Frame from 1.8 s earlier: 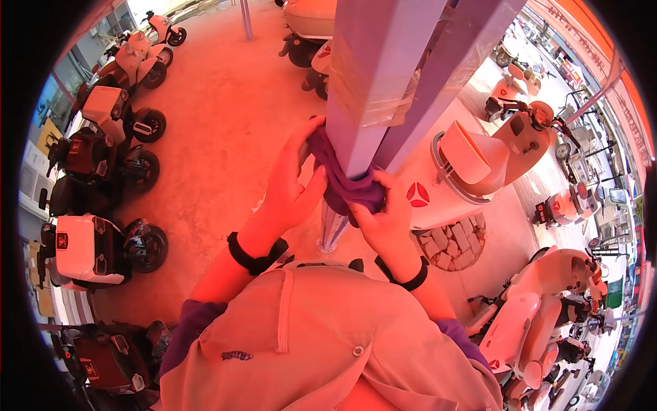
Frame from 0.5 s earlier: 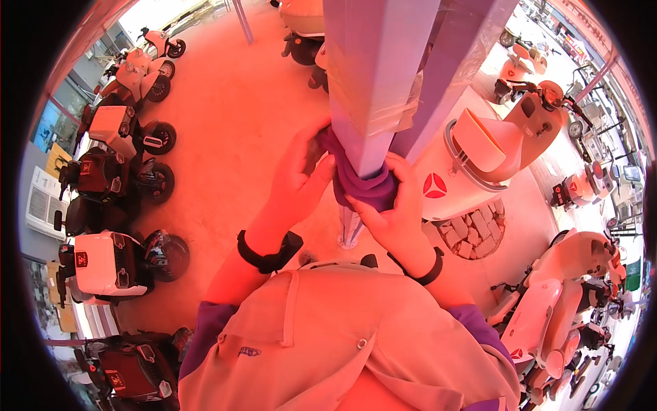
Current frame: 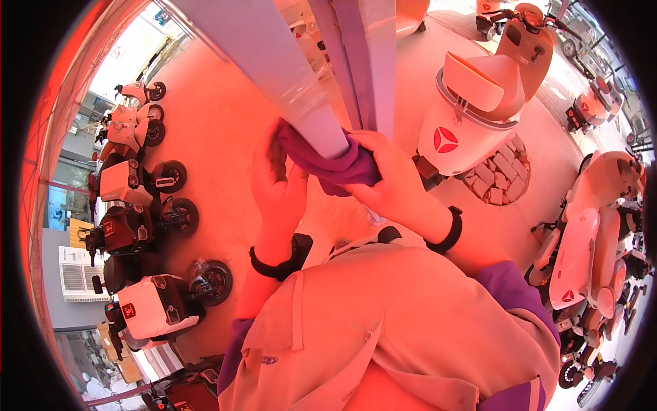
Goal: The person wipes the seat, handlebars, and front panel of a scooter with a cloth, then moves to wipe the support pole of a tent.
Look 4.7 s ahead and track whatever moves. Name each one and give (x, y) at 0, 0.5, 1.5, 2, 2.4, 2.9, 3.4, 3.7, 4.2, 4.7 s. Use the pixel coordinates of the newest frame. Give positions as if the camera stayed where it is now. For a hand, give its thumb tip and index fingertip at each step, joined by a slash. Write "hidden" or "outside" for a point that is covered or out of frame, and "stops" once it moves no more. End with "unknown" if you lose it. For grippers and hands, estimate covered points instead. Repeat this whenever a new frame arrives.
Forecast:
purple cloth: (331, 167) (359, 191) (385, 156) (389, 143) (396, 137) (394, 147) (394, 160) (390, 173) (389, 171) (386, 167)
left hand: (308, 154)/(275, 119) (342, 194)/(323, 176) (383, 185)/(384, 170) (407, 173)/(373, 132) (400, 161)/(369, 118) (400, 171)/(371, 138) (400, 173)/(374, 157) (392, 186)/(367, 175) (388, 188)/(368, 176) (395, 177)/(375, 171)
right hand: (343, 180)/(349, 136) (376, 199)/(373, 170) (396, 154)/(389, 120) (397, 144)/(388, 115) (399, 140)/(387, 114) (400, 152)/(392, 122) (407, 155)/(386, 144) (400, 172)/(384, 162) (402, 170)/(387, 154) (399, 178)/(382, 152)

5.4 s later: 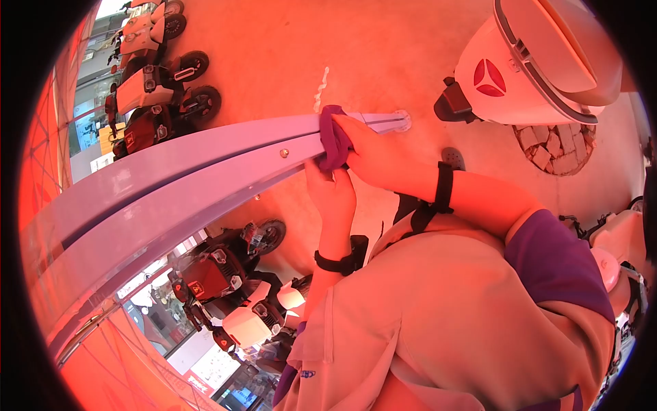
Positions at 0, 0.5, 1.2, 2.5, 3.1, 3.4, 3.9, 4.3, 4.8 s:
purple cloth: (333, 140) (341, 146) (334, 145) (299, 167) (291, 177) (208, 206) (349, 156) (178, 251) (211, 216)
left hand: (339, 161)/(318, 140) (337, 162)/(316, 141) (325, 168)/(293, 147) (285, 215)/(223, 173) (271, 218)/(219, 169) (225, 245)/(154, 206) (351, 154)/(328, 141) (212, 268)/(132, 284) (224, 237)/(159, 222)
right hand: (341, 153)/(327, 120) (348, 155)/(337, 127) (343, 143)/(322, 123) (321, 167)/(291, 141) (301, 180)/(281, 143) (233, 221)/(174, 186) (365, 154)/(348, 138) (212, 247)/(123, 249) (234, 222)/(165, 183)

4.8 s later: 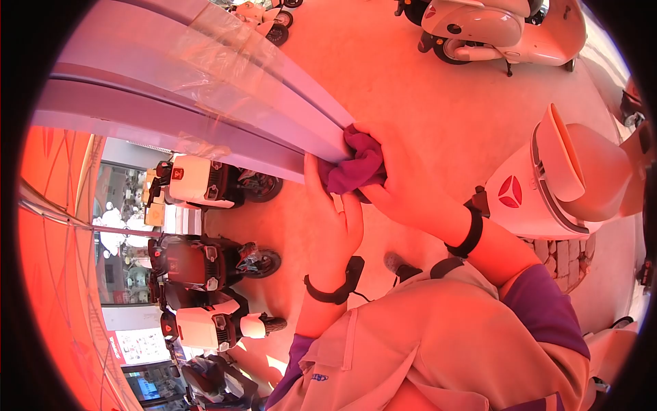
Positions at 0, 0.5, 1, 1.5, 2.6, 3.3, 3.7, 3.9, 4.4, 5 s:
purple cloth: (355, 164) (339, 143) (329, 143) (369, 185) (378, 175) (389, 186) (412, 207) (401, 187) (401, 207) (376, 227)
left hand: (344, 185)/(313, 145) (334, 172)/(298, 135) (328, 173)/(283, 129) (368, 204)/(337, 166) (371, 194)/(347, 160) (386, 203)/(368, 169) (399, 209)/(390, 193) (383, 208)/(370, 186) (391, 219)/(378, 194) (352, 226)/(346, 219)
right hand: (359, 179)/(355, 126) (351, 163)/(334, 105) (337, 158)/(316, 108) (380, 193)/(372, 156) (373, 184)/(377, 150) (383, 190)/(389, 162) (413, 203)/(411, 191) (404, 192)/(403, 171) (408, 210)/(405, 192) (385, 226)/(383, 210)

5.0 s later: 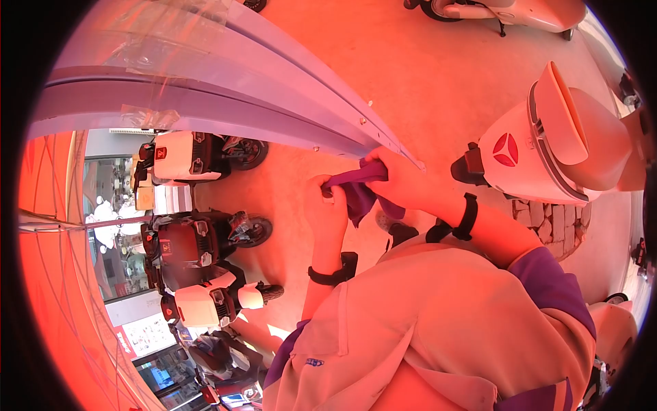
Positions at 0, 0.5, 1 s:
purple cloth: (361, 185) (288, 145) (310, 160)
left hand: (335, 186)/(328, 178) (285, 140)/(282, 125) (303, 162)/(296, 140)
right hand: (371, 183)/(369, 165) (310, 149)/(292, 114) (333, 171)/(320, 133)

